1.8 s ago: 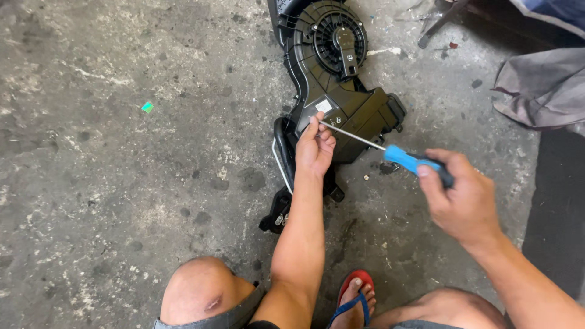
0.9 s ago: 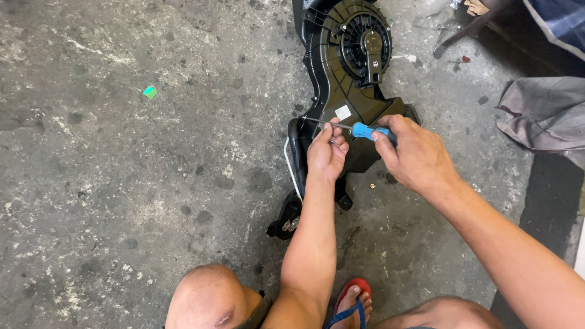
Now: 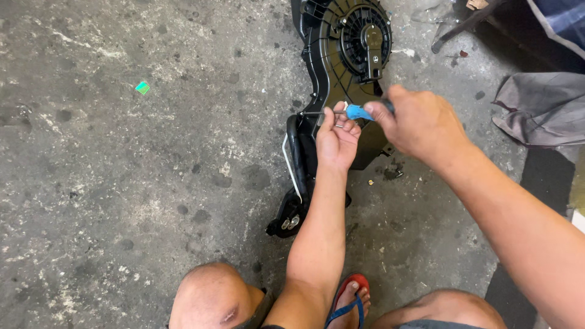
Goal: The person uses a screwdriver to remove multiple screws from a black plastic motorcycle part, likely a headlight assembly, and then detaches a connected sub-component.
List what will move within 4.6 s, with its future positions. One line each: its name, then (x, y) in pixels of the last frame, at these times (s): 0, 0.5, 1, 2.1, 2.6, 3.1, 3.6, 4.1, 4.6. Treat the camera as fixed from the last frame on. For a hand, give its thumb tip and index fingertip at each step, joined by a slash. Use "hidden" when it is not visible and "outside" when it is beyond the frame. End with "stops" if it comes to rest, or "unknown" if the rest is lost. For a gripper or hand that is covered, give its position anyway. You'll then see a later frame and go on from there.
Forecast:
blue and black screwdriver: (352, 111) (348, 108) (372, 105) (365, 93) (366, 90) (363, 94) (361, 93) (350, 89) (431, 166)
left hand: (325, 109)/(340, 111) (327, 106)/(340, 111) (341, 136)/(316, 123) (344, 134)/(317, 123) (344, 133)/(317, 122) (343, 134)/(316, 123) (342, 132)/(315, 122) (335, 133)/(312, 120) (320, 129)/(322, 127)
right hand: (373, 113)/(390, 105) (370, 114)/(375, 89) (390, 88)/(404, 65) (378, 81)/(390, 70) (377, 88)/(377, 55) (378, 78)/(399, 68) (370, 91)/(383, 70) (358, 81)/(372, 74) (468, 171)/(467, 165)

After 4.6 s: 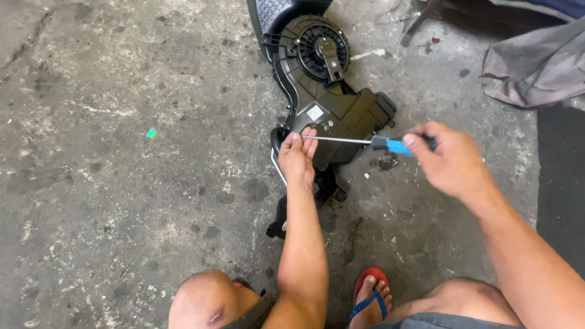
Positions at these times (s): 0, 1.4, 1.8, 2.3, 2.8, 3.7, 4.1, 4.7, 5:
blue and black screwdriver: (377, 143) (401, 145) (394, 144) (340, 135) (319, 123) (309, 119) (307, 118) hidden hidden
left hand: (294, 135)/(297, 133) (292, 131)/(299, 123) (289, 133)/(296, 124) (291, 136)/(300, 127) (287, 136)/(298, 124) (287, 138)/(296, 131) (265, 139)/(268, 148) (258, 133)/(269, 134) (257, 133)/(269, 134)
right hand: (405, 139)/(409, 134) (442, 139)/(442, 142) (431, 139)/(431, 139) (354, 148)/(359, 128) (331, 135)/(332, 117) (322, 131)/(318, 111) (329, 131)/(314, 120) (293, 116)/(302, 95) (291, 114)/(300, 96)

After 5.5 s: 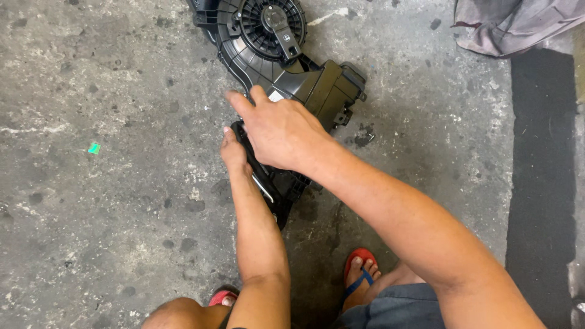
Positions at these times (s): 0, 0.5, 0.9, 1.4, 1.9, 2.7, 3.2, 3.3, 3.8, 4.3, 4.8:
blue and black screwdriver: hidden hidden hidden hidden hidden (255, 124) (254, 130) (257, 122) (255, 125) (253, 128) (286, 123)
right hand: (251, 134)/(237, 94) (247, 139)/(235, 95) (253, 132)/(240, 90) (244, 127)/(250, 108) (254, 128)/(255, 102) (252, 127)/(250, 89) (249, 120)/(263, 104) (253, 125)/(255, 98) (254, 117)/(269, 106) (258, 126)/(261, 104) (293, 111)/(292, 98)

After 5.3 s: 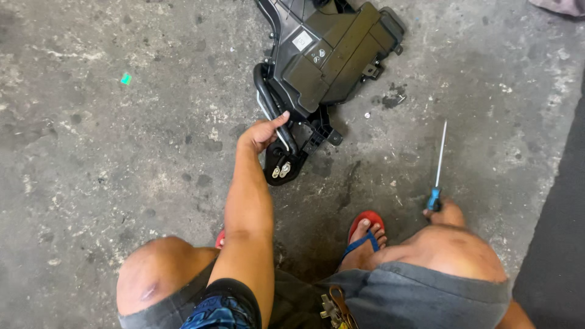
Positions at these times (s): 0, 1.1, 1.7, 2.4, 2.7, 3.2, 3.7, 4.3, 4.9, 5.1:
black plastic blower housing assembly: (315, 50) (322, 35) (324, 53) (320, 55) (320, 54) outside outside outside outside outside
small silver screw: (367, 115) hidden hidden (336, 140) hidden hidden hidden hidden hidden hidden
left hand: (287, 114)/(288, 123) (280, 97)/(292, 108) (304, 123)/(319, 134) (295, 130)/(317, 140) (294, 132)/(312, 138) (295, 60)/(315, 56) (340, 56)/(323, 46) (321, 79)/(314, 55) stops
right hand: (422, 209)/(432, 198) (360, 128)/(356, 119) (343, 156)/(340, 156) (333, 146)/(331, 150) (352, 130)/(354, 133) (363, 56)/(373, 42) (341, 36)/(361, 62) (335, 38)/(361, 64) stops

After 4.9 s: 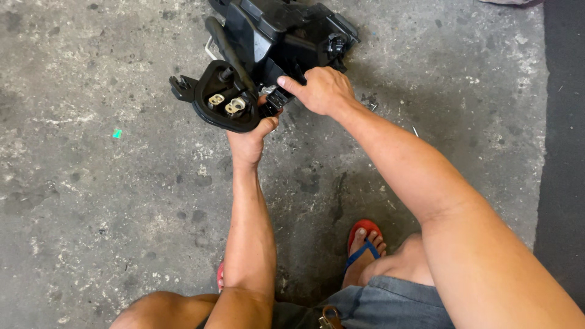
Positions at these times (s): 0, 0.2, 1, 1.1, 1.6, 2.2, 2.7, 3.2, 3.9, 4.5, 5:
black plastic blower housing assembly: (271, 38) (271, 39) (272, 34) (273, 32) (272, 33) (273, 29) (275, 26) (274, 25) (293, 26) (311, 62) (325, 62)
left hand: (274, 121)/(265, 99) (274, 121)/(264, 100) (277, 112)/(261, 93) (279, 111)/(262, 92) (296, 106)/(275, 86) (299, 97)/(276, 95) (302, 97)/(279, 97) (303, 98)/(277, 96) (341, 63)/(328, 18) (402, 129)/(397, 83) (418, 135)/(420, 97)
right hand: (278, 82)/(314, 97) (280, 82)/(315, 98) (280, 78)/(314, 94) (281, 78)/(315, 96) (287, 71)/(319, 90) (286, 72)/(318, 90) (287, 72)/(321, 88) (288, 72)/(322, 89) (356, 37)/(369, 89) (408, 102)/(414, 124) (429, 115)/(437, 128)

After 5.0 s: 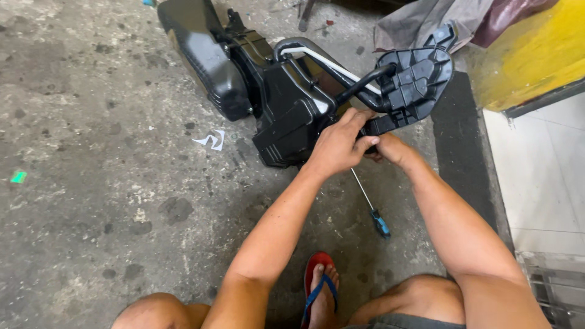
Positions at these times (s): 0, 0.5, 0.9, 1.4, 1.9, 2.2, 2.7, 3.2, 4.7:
black plastic blower housing assembly: (288, 93) (298, 91) (298, 86) (301, 84) (300, 85) (299, 89) (300, 84) (297, 88) (294, 88)
left hand: (377, 140)/(375, 113) (384, 135)/(379, 107) (386, 136)/(380, 104) (386, 137)/(381, 110) (384, 139)/(386, 112) (379, 141)/(391, 116) (400, 144)/(384, 122) (401, 145)/(385, 121) (391, 147)/(376, 130)
right hand: (364, 138)/(371, 147) (443, 104)/(410, 108) (386, 108)/(394, 108) (397, 112)/(400, 101) (401, 116)/(405, 104) (379, 127)/(389, 129) (397, 117)/(398, 114) (400, 121)/(401, 115) (389, 139)/(393, 111)

